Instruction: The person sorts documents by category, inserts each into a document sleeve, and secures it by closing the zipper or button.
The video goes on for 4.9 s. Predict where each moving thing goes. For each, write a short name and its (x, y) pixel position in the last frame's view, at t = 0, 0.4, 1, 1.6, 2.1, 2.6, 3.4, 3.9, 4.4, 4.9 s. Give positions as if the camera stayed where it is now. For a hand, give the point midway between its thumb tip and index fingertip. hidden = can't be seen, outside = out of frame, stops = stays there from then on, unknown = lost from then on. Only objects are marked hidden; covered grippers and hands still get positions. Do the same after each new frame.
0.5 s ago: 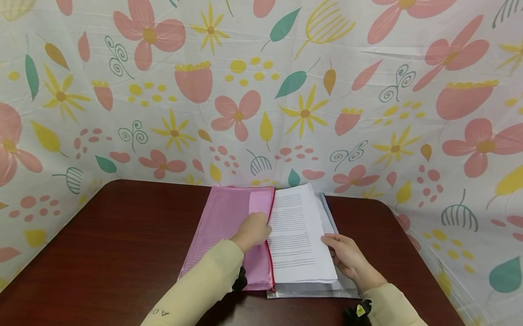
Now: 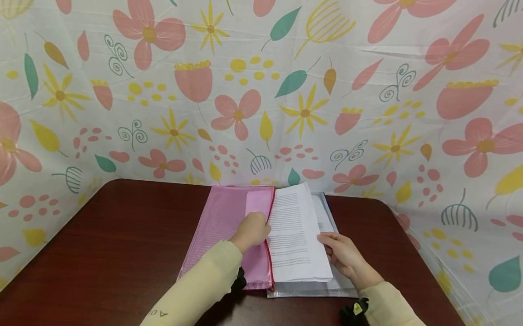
stack of printed text pages: (286, 233) (282, 231) (277, 231) (276, 231) (274, 231) (275, 229) (261, 229) (253, 228) (249, 225) (246, 224)
right hand: (326, 235) (322, 234) (313, 233) (308, 232) (303, 234) (307, 236) (295, 230) (292, 229) (290, 227) (287, 227)

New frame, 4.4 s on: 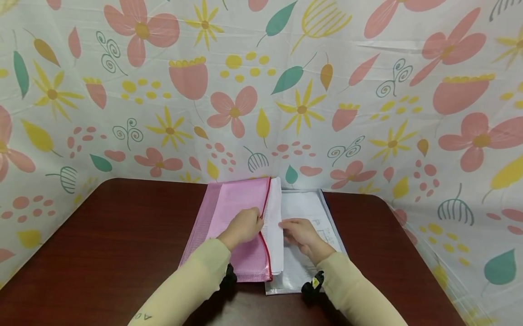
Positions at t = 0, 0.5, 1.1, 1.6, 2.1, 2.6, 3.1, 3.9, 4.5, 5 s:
stack of printed text pages: (247, 223) (244, 222) (238, 221) (234, 218) (228, 222) (225, 226) stops
left hand: (268, 223) (269, 223) (272, 221) (270, 218) (267, 227) (270, 249) unknown
right hand: (288, 224) (285, 225) (278, 226) (282, 230) (280, 277) (285, 285) (282, 279) (280, 271) (280, 267) (280, 267)

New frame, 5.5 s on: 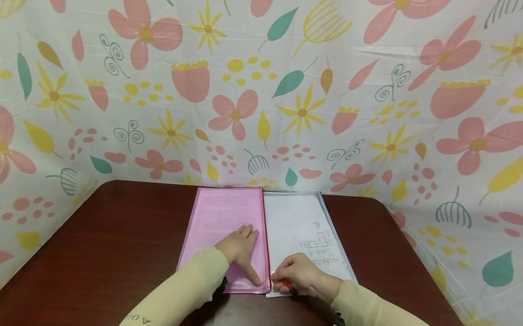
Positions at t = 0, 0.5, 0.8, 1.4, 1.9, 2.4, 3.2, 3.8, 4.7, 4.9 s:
right hand: (281, 276) (280, 267) (280, 261) (277, 252) (276, 244) (276, 237) (273, 226) (273, 220) (272, 214) (272, 212)

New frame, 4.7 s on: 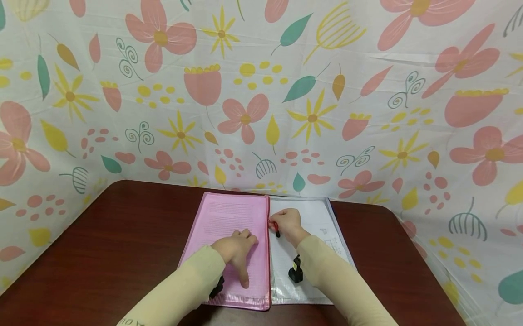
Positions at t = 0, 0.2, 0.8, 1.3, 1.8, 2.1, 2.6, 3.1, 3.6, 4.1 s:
right hand: (279, 219) (279, 217) (279, 210) (279, 206) (279, 202) (279, 202) (279, 202) (279, 201) (279, 197) unknown

